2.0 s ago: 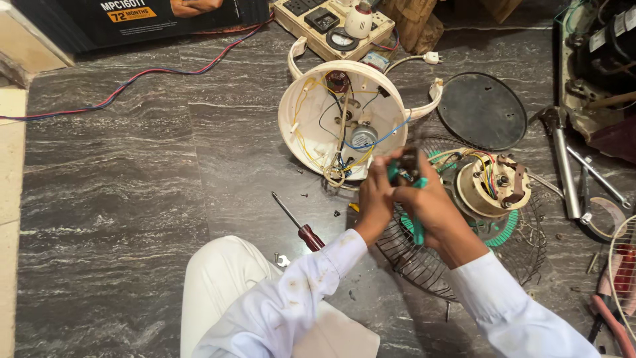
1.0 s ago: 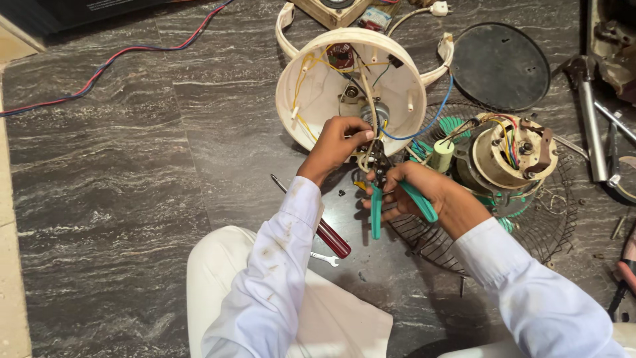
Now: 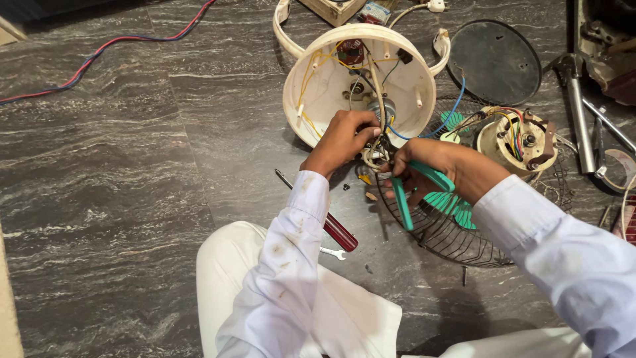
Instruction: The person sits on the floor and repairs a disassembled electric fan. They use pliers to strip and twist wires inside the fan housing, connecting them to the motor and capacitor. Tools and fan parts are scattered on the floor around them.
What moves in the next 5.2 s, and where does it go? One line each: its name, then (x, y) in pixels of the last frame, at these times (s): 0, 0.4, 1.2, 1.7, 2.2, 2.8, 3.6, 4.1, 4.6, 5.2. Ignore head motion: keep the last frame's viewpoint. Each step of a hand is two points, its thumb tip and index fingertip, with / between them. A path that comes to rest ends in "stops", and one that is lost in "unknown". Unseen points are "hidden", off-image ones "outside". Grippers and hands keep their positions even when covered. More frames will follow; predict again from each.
teal-handled wire stripper pliers: (402, 174) (412, 175) (411, 206) (409, 181) (427, 158) (449, 152) (387, 204) (369, 235) stops
round cream plastic fan housing: (359, 89) (357, 87) (355, 89) (345, 86) (340, 87) (342, 86) (344, 87) (348, 92) (354, 87) (354, 91)
blue wire lead: (439, 127) (439, 127) (439, 127) (439, 127) (439, 127) (439, 127) (439, 127) (439, 127) (439, 127) (430, 97)
left hand: (378, 131)/(376, 126) (378, 131)/(376, 126) (364, 132)/(369, 126) (339, 116)/(332, 124) (344, 144)/(337, 138) (349, 149)/(344, 144) (345, 138)/(349, 135) (317, 126)/(319, 116) (350, 120)/(354, 108) (336, 108)/(318, 95)
right hand: (397, 172)/(384, 172) (395, 169)/(388, 171) (398, 197)/(393, 183) (399, 191)/(390, 174) (413, 174)/(421, 157) (426, 181)/(408, 157) (383, 219)/(372, 218) (361, 230)/(376, 222) (350, 143)/(363, 130) (392, 126)/(388, 126)

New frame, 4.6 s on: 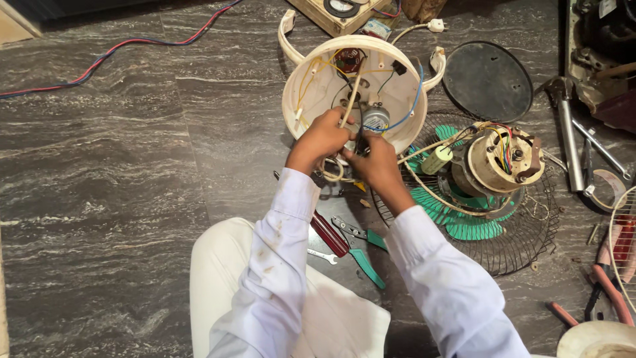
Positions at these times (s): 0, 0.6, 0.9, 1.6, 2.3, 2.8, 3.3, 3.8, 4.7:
blue wire lead: (409, 111) (424, 111) (412, 103) (393, 88) (422, 132) (407, 149) (412, 142) (410, 132) (408, 108)
left hand: (348, 131)/(352, 119) (335, 118)/(318, 105) (352, 134)/(339, 147) (353, 118)/(346, 118) (369, 126)/(361, 133) (364, 123)/(352, 131) (368, 102)/(364, 115) (367, 98)/(370, 108) (355, 127)/(346, 130)
right hand: (348, 153)/(361, 142) (389, 139)/(385, 138) (382, 136)/(390, 141) (379, 153)/(376, 129) (367, 153)/(364, 153) (364, 166)/(366, 147) (368, 165)/(377, 145) (368, 164)/(378, 139) (388, 157)/(381, 157)

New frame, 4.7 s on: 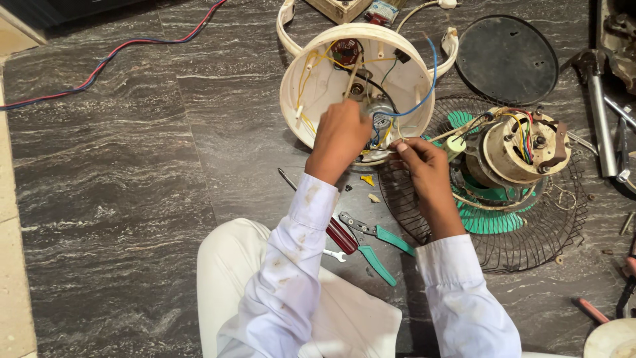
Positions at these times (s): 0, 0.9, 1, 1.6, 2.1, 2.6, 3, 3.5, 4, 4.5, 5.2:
round cream plastic fan housing: (358, 92) (361, 90) (362, 91) (357, 85) (352, 89) (352, 98) (355, 98) (355, 98) (358, 97) (355, 99) (347, 110)
blue wire lead: (417, 105) (417, 105) (417, 105) (417, 105) (417, 105) (417, 105) (417, 90) (421, 88) (424, 95) (424, 95) (357, 107)
left hand: (366, 115)/(357, 118) (380, 146)/(372, 135) (381, 146)/(374, 137) (372, 139)/(368, 133) (369, 137)/(367, 129) (374, 136)/(364, 134) (390, 126)/(382, 126) (381, 113)/(369, 119) (372, 149)/(364, 142) (375, 145)/(373, 152) (373, 144)/(358, 158)
right hand: (402, 146)/(394, 145) (417, 142)/(411, 149) (416, 142)/(411, 150) (452, 123)/(439, 129) (418, 149)/(422, 129) (374, 165)/(382, 141) (380, 147)/(396, 125) (388, 143)/(402, 109) (404, 158)/(402, 153) (378, 166)/(380, 165) (362, 173)/(380, 169)

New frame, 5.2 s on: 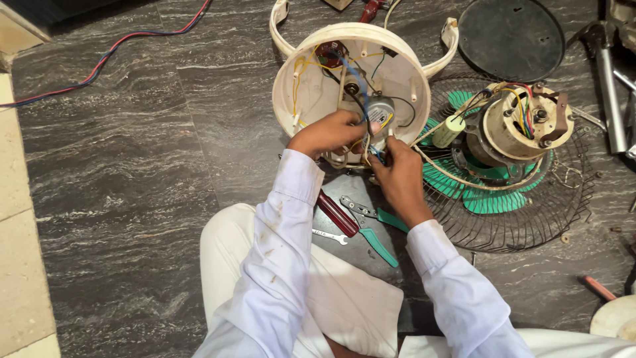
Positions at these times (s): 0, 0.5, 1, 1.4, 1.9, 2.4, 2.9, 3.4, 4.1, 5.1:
blue wire lead: (362, 92) (350, 103) (350, 105) (349, 112) (347, 120) (354, 111) (366, 138) (410, 137) (393, 138) (391, 177)
left hand: (378, 128)/(364, 143) (368, 145)/(366, 134) (377, 139)/(368, 137) (369, 163)/(369, 148) (365, 147)/(361, 149) (375, 135)/(361, 142) (366, 129)/(352, 137) (375, 125)/(355, 139) (375, 123)/(360, 134) (381, 137)/(355, 133)
right hand: (368, 158)/(386, 154) (380, 170)/(384, 162) (386, 167)/(387, 162) (381, 156)/(390, 164) (388, 166)/(402, 167) (404, 163)/(405, 145) (397, 153)/(397, 168) (435, 146)/(448, 156) (406, 160)/(410, 153) (411, 195)/(420, 191)

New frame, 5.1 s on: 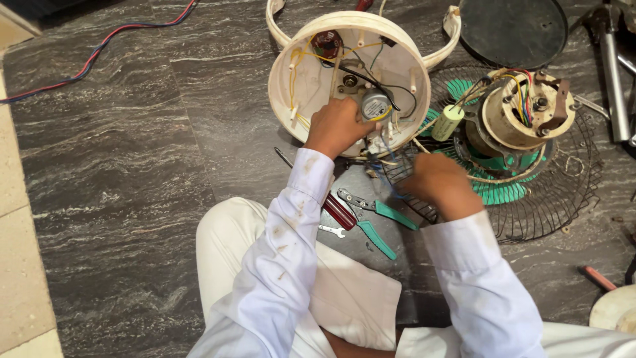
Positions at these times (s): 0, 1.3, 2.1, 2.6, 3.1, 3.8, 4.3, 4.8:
teal-handled wire stripper pliers: (372, 219) (372, 219) (372, 219) (372, 219) (372, 219) (370, 223) (442, 177) (552, 154)
round cream plastic fan housing: (349, 86) (354, 82) (350, 84) (347, 81) (350, 88) (358, 82) (361, 83) (380, 73)
blue wire lead: (391, 169) (359, 167) (376, 209) (366, 205) (355, 197) (360, 202) stops
left hand: (380, 128)/(354, 124) (372, 145)/(362, 152) (370, 154)/(364, 155) (369, 150)/(364, 154) (366, 148)/(363, 153) (373, 134)/(371, 147) (380, 132)/(375, 145) (387, 133)/(385, 142)
right hand: (411, 187)/(420, 183) (385, 169)/(393, 159) (392, 181)/(394, 174) (379, 170)/(387, 159) (375, 168)/(386, 164) (381, 218)/(383, 195) (441, 167)/(439, 162) (512, 175)/(508, 152)

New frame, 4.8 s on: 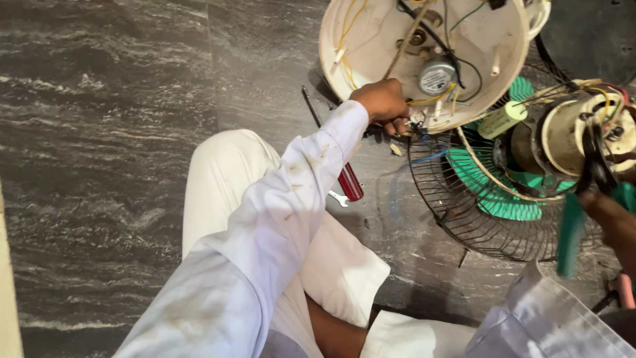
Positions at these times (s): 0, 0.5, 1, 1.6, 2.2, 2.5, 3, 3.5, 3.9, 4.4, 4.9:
teal-handled wire stripper pliers: (593, 194) (406, 130) (531, 138) (540, 137) (471, 135) (485, 135) (461, 122) (424, 144) (378, 152) (380, 154) (389, 161)
round cream plastic fan housing: (423, 45) (409, 46) stops
left hand: (406, 113)/(401, 122) (395, 119)/(385, 118) (404, 112)/(398, 122) (400, 117)/(396, 123) (415, 109)/(401, 123) (414, 141)/(411, 111) (419, 119)/(397, 119) (402, 104)/(393, 107) (389, 103)/(398, 110) (394, 117)/(400, 110) (396, 114)/(406, 105)
right hand: (526, 198)/(530, 174) (391, 139)/(402, 133) (492, 140)/(529, 136) (510, 130)/(530, 98) (451, 132)/(462, 105) (450, 133)/(498, 103) (427, 147)/(465, 87) (437, 145)/(420, 105) (386, 151)/(376, 128) (386, 156)/(373, 138) (389, 159)/(377, 146)

